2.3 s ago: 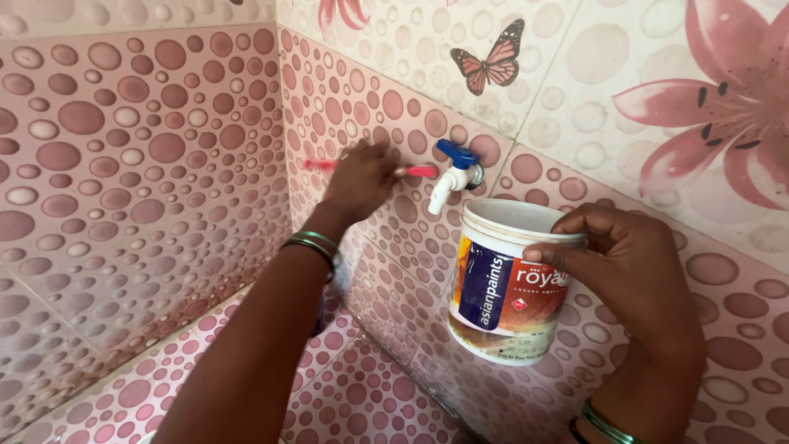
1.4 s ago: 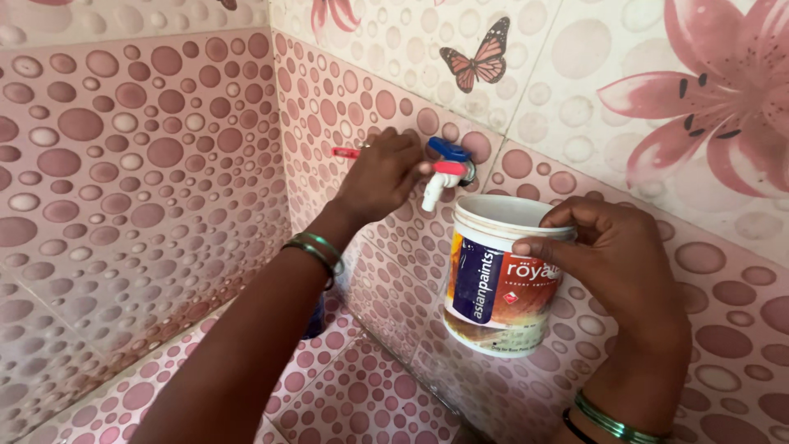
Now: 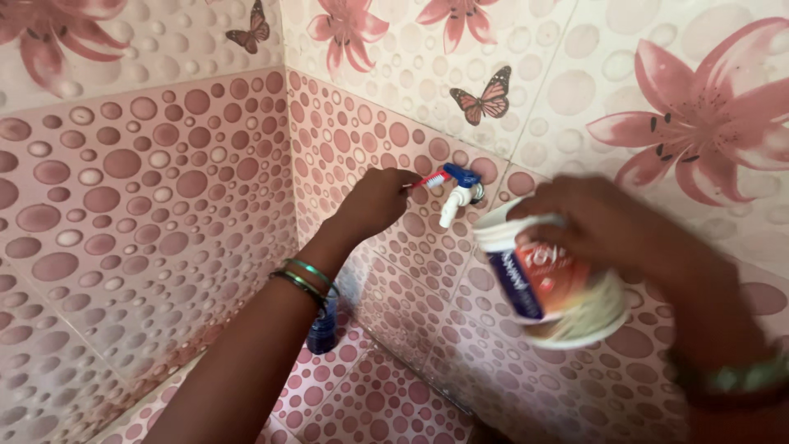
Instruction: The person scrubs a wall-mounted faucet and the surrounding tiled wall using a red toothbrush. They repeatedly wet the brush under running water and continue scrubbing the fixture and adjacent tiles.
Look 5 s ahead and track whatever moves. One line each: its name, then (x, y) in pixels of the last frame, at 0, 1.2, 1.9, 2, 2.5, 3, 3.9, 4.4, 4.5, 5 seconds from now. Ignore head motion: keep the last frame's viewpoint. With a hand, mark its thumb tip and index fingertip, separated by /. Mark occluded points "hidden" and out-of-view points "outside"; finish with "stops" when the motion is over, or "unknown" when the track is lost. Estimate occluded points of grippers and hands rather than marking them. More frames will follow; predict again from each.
red toothbrush: (397, 190) (392, 255) (393, 266) (395, 267) (394, 264) (405, 257) (394, 226) (405, 180) (408, 177) (417, 190)
small white Asian Paints tub: (549, 274) (542, 279) (538, 261) (535, 257) (537, 257) (523, 250) (551, 272) (549, 210) (546, 202) (553, 203)
left hand: (400, 196)/(420, 180) (418, 243)/(433, 241) (429, 235)/(437, 245) (428, 242)/(442, 241) (425, 247)/(447, 242) (435, 240)/(447, 241) (408, 222)/(418, 204) (452, 174)/(460, 175) (457, 176)/(456, 178) (452, 182)/(459, 174)
right hand: (522, 234)/(508, 216) (490, 230)/(473, 218) (482, 222)/(469, 217) (481, 221)/(468, 218) (485, 220)/(467, 219) (473, 222)/(461, 222) (535, 230)/(510, 206) (492, 144)/(476, 147) (482, 139)/(468, 141) (527, 135)/(508, 127)

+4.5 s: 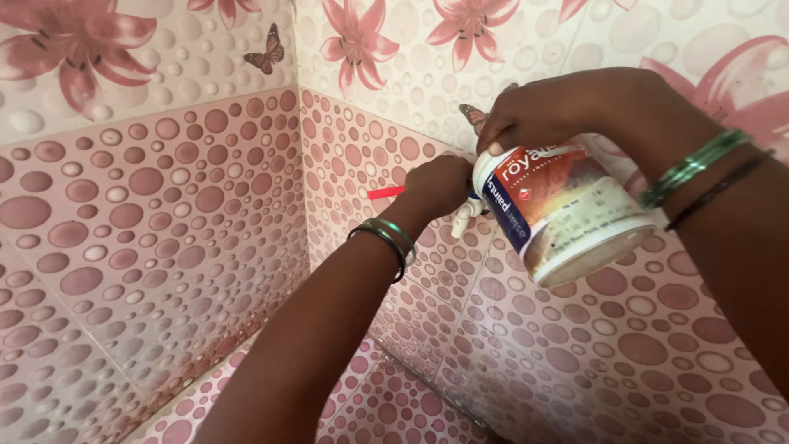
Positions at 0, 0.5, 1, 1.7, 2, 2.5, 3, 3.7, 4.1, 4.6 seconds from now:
red toothbrush: (422, 187) (431, 199) (437, 201) (428, 194) (418, 198) (432, 214) (431, 224) (422, 209) (393, 231) (387, 240)
small white Asian Paints tub: (561, 207) (569, 208) (566, 208) (598, 256) (568, 226) (566, 212) (562, 225) (612, 232) (604, 238) (583, 158)
left hand: (470, 184)/(469, 187) (466, 191)/(472, 183) (458, 189)/(468, 182) (444, 187)/(455, 174) (448, 196)/(473, 179) (462, 197)/(468, 192) (451, 206)/(457, 198) (435, 207)/(438, 199) (400, 231)/(404, 225) (406, 227)/(412, 221)
right hand: (496, 148)/(481, 151) (540, 144)/(520, 136) (497, 155)/(482, 158) (562, 187)/(536, 177) (510, 167)/(492, 172) (529, 157)/(496, 150) (501, 179)/(482, 183) (562, 174)/(526, 163) (560, 185)/(515, 183) (485, 185)/(491, 184)

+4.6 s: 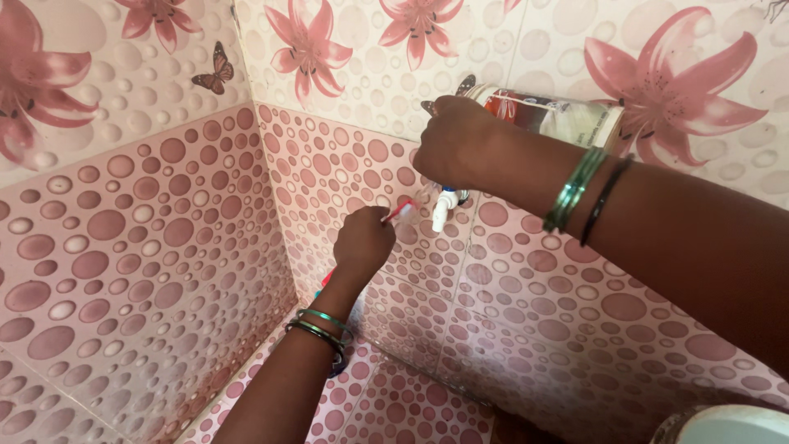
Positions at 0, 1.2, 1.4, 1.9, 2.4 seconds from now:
red toothbrush: (367, 242) (596, 311) (639, 325) (613, 332) (609, 324)
small white Asian Paints tub: (540, 133) outside outside outside outside
left hand: (384, 226)/(389, 218) (604, 324)/(595, 315) (649, 342)/(639, 329) (622, 348)/(614, 333) (621, 338)/(612, 327)
right hand: (452, 173)/(458, 171) outside outside/(771, 396) outside (750, 439)/(744, 415)

